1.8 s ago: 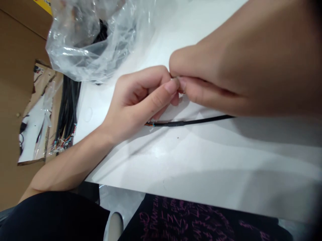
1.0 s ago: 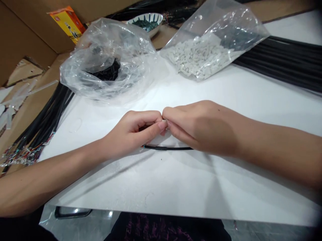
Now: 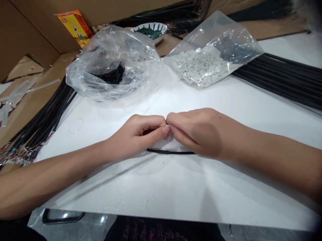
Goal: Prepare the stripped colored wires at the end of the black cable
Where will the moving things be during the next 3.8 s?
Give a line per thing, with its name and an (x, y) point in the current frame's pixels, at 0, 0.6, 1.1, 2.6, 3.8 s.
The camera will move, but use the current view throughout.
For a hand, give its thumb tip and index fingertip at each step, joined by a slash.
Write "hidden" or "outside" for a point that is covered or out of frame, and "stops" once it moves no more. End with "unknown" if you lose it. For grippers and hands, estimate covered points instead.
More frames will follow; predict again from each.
right hand: (172, 129)/(180, 133) (172, 129)/(179, 133) (172, 129)/(180, 133) (172, 130)/(180, 132) (171, 131)/(171, 130)

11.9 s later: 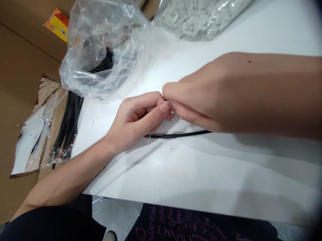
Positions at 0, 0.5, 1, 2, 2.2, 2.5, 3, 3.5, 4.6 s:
left hand: (169, 105)/(169, 122) (168, 105)/(171, 122) (167, 104)/(173, 120) (167, 98)/(166, 121) (166, 95)/(166, 121) (166, 95)/(165, 119) (154, 82)/(162, 112) (152, 80)/(159, 109) (155, 83)/(161, 109)

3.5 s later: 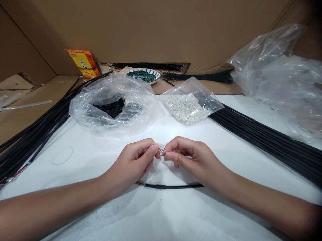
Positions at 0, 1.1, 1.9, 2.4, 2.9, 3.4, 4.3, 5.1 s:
right hand: (165, 154)/(164, 157) (165, 156)/(166, 154) (166, 152)/(169, 155) (166, 154)/(173, 155) (165, 155)/(174, 156) stops

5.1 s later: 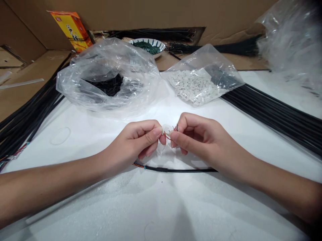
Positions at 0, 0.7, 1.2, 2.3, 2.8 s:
left hand: (165, 128)/(163, 145) (166, 129)/(164, 145) (166, 130)/(164, 147) (168, 132)/(163, 148) (170, 133)/(161, 150)
right hand: (166, 139)/(178, 142) (168, 136)/(177, 141) (170, 136)/(177, 142) (168, 144)/(176, 147) (167, 150)/(174, 150)

